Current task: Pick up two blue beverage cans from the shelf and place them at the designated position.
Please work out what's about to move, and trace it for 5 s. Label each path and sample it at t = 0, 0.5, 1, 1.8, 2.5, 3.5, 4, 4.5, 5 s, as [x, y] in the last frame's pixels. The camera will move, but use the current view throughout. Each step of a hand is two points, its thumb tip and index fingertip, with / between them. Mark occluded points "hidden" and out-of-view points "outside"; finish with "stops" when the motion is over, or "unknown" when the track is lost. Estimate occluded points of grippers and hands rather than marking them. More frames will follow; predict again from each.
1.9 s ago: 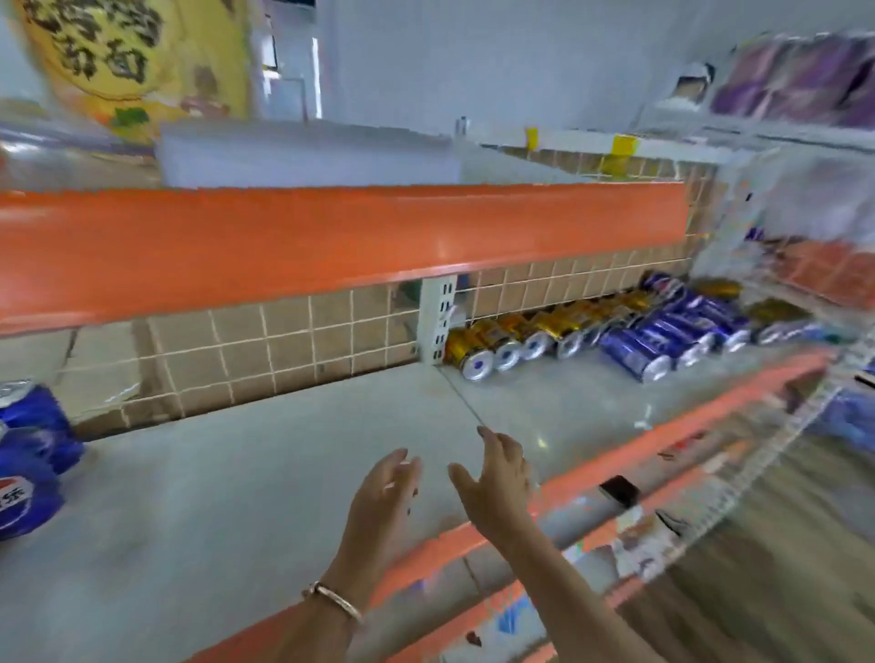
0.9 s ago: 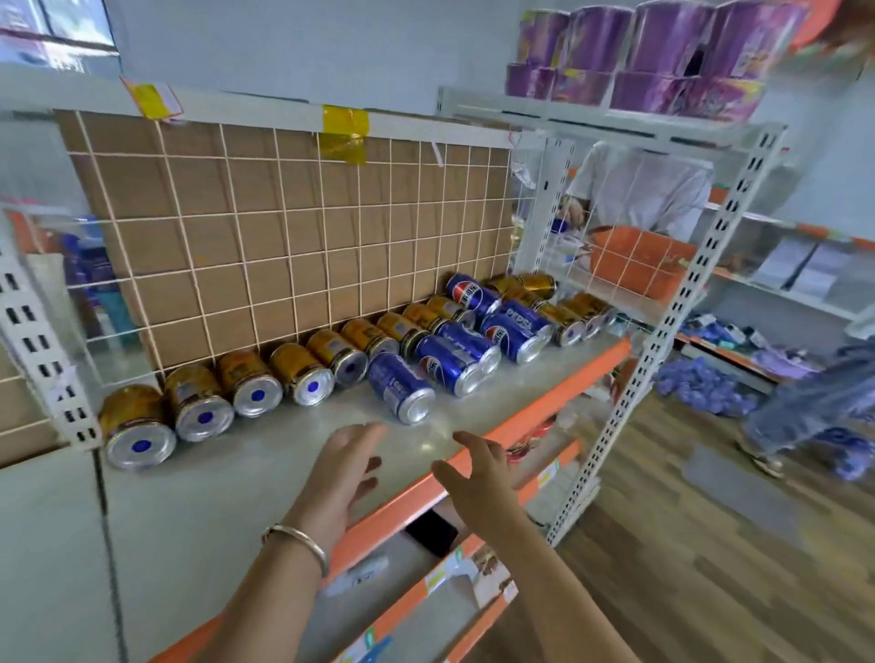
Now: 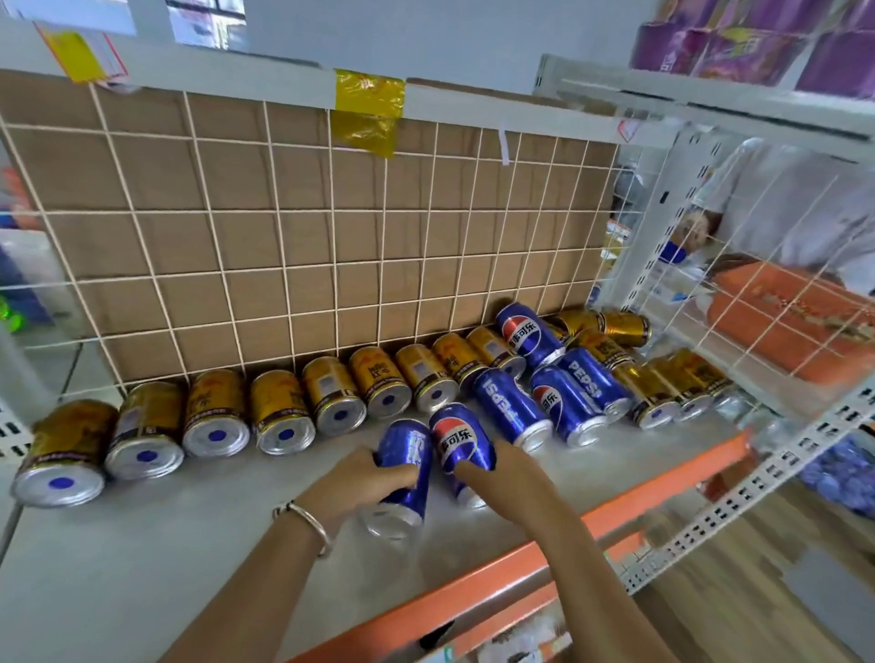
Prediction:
blue Pepsi can: [401, 476] [384, 484] [372, 523] outside hidden hidden hidden hidden hidden
blue Pepsi can: [462, 451] [465, 479] [443, 507] outside hidden hidden hidden hidden hidden
left hand: [418, 472]/[405, 479] [422, 469]/[391, 469] [405, 515]/[381, 522] outside unknown
right hand: [457, 464]/[476, 461] [450, 493]/[475, 483] [432, 512]/[443, 523] outside unknown

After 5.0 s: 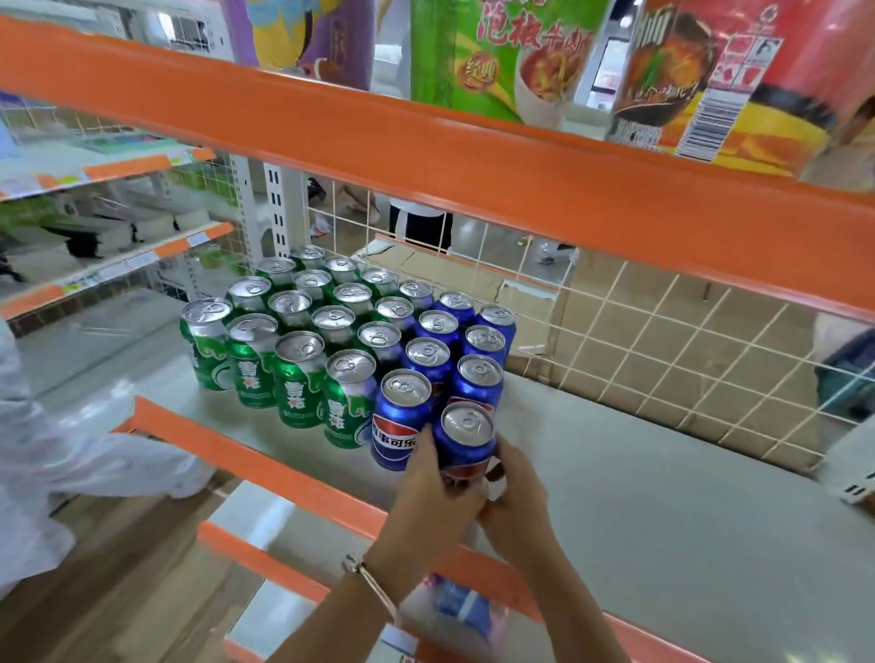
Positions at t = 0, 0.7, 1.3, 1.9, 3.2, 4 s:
left hand: [487, 487]/[457, 420] [587, 550]/[562, 511] outside outside outside outside
right hand: [454, 483]/[471, 434] [577, 524]/[619, 485] outside outside outside outside

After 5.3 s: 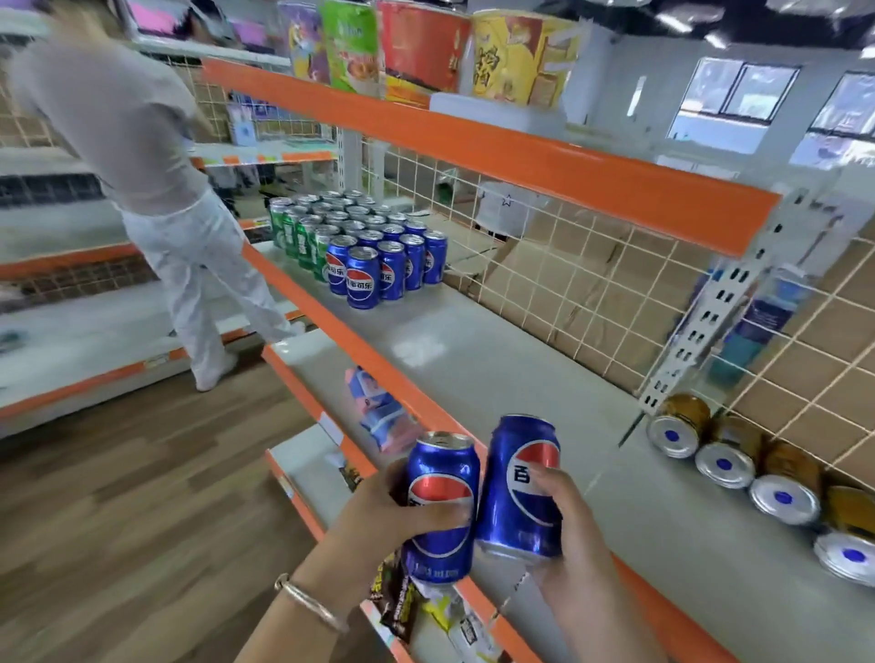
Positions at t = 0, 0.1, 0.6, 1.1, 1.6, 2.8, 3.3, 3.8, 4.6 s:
blue Pepsi can: [440, 506] [420, 484] [384, 335] [377, 292] [375, 293] [391, 271] [416, 261] [414, 260] hidden
blue Pepsi can: [521, 487] [496, 452] [440, 318] [434, 294] [439, 268] [440, 252] [440, 252] [440, 252] hidden
left hand: [470, 525]/[457, 473] [447, 498]/[435, 452] [406, 342]/[401, 333] [392, 312]/[397, 296] [386, 328]/[396, 295] [395, 317]/[401, 287] [390, 327]/[400, 312] [449, 320]/[458, 331] outside
right hand: [513, 497]/[487, 472] [500, 441]/[472, 433] [431, 317]/[435, 322] [419, 306]/[437, 288] [426, 276]/[446, 271] [395, 321]/[409, 292] [402, 286]/[436, 281] [462, 317]/[500, 312] outside

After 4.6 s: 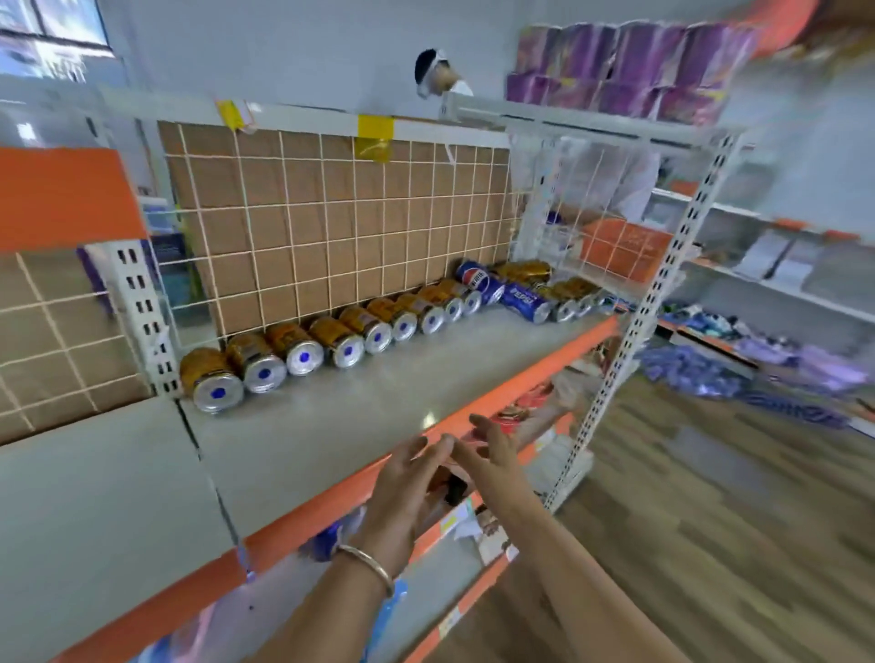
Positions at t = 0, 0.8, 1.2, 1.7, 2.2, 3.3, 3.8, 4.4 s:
blue Pepsi can: [480, 280] [480, 280] [480, 280] [481, 278] [491, 306] [490, 322] [494, 320] [499, 328]
blue Pepsi can: [526, 302] [526, 302] [526, 302] [526, 302] [526, 302] [526, 318] [545, 318] [510, 326]
left hand: [450, 444]/[453, 441] [512, 325]/[498, 328] [483, 315]/[483, 319] [481, 312]/[477, 318] [504, 290]/[486, 307] [497, 310]/[487, 321] [502, 309]/[490, 317] [510, 316]/[494, 324]
right hand: [437, 439]/[459, 415] [507, 335]/[515, 324] [489, 305]/[504, 283] [480, 294]/[494, 278] [503, 292]/[498, 290] [531, 331]/[521, 307] [542, 308]/[540, 295] [505, 327]/[501, 318]

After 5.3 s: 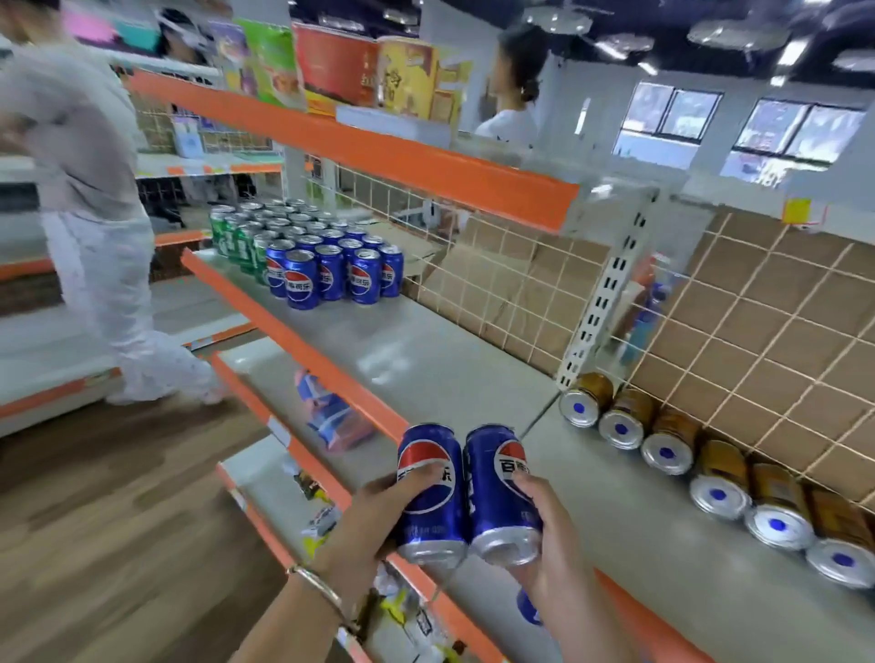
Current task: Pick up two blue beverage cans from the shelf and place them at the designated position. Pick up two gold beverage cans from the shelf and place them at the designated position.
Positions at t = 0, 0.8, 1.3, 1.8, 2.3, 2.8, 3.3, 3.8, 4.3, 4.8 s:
blue Pepsi can: [431, 495] [303, 356] [281, 322] [270, 304] [308, 292] [321, 292] stops
blue Pepsi can: [502, 493] [352, 335] [338, 300] [341, 282] [351, 278] stops
left hand: [455, 481]/[444, 481] [313, 340]/[314, 347] [288, 304]/[292, 319] [268, 294]/[285, 298] [301, 296]/[315, 277] [298, 318]/[308, 313] [335, 334]/[345, 346] [465, 558]/[473, 548] outside outside
right hand: [507, 482]/[480, 475] [333, 335]/[354, 339] [323, 303]/[350, 293] [315, 284]/[354, 278] [289, 308]/[311, 287] [298, 305]/[318, 283] [338, 335]/[395, 333] [450, 525]/[543, 559] outside outside

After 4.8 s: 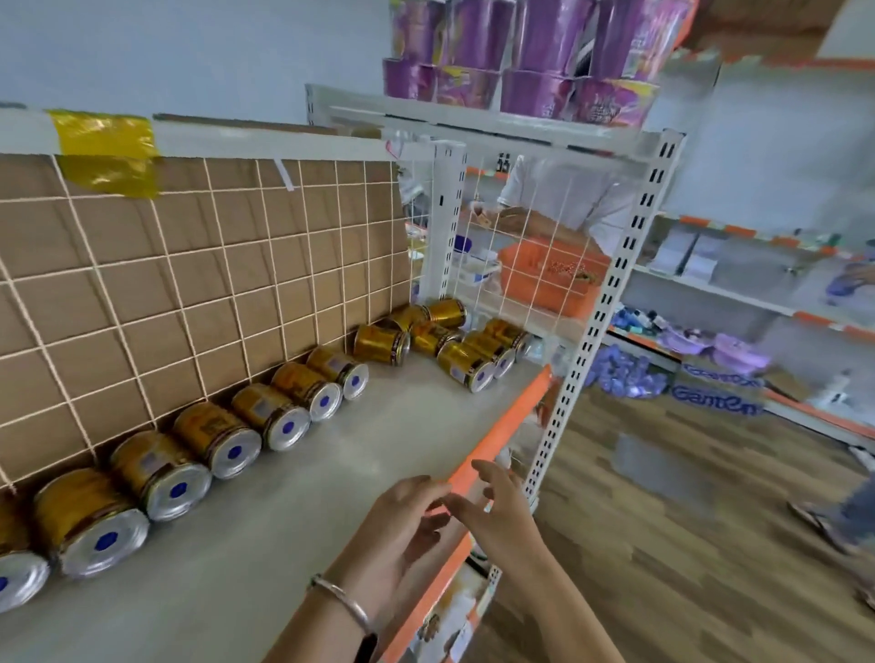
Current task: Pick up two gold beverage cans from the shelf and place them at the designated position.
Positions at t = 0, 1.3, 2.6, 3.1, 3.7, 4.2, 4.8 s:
gold Red Bull can: [465, 364] [449, 385] [334, 507] outside hidden hidden hidden
gold Red Bull can: [489, 353] [496, 339] [380, 444] outside hidden hidden hidden
left hand: [457, 490]/[455, 502] [466, 363]/[458, 373] [363, 465]/[355, 465] outside unknown
right hand: [446, 493]/[465, 456] [483, 359]/[481, 361] [394, 455]/[348, 469] outside unknown

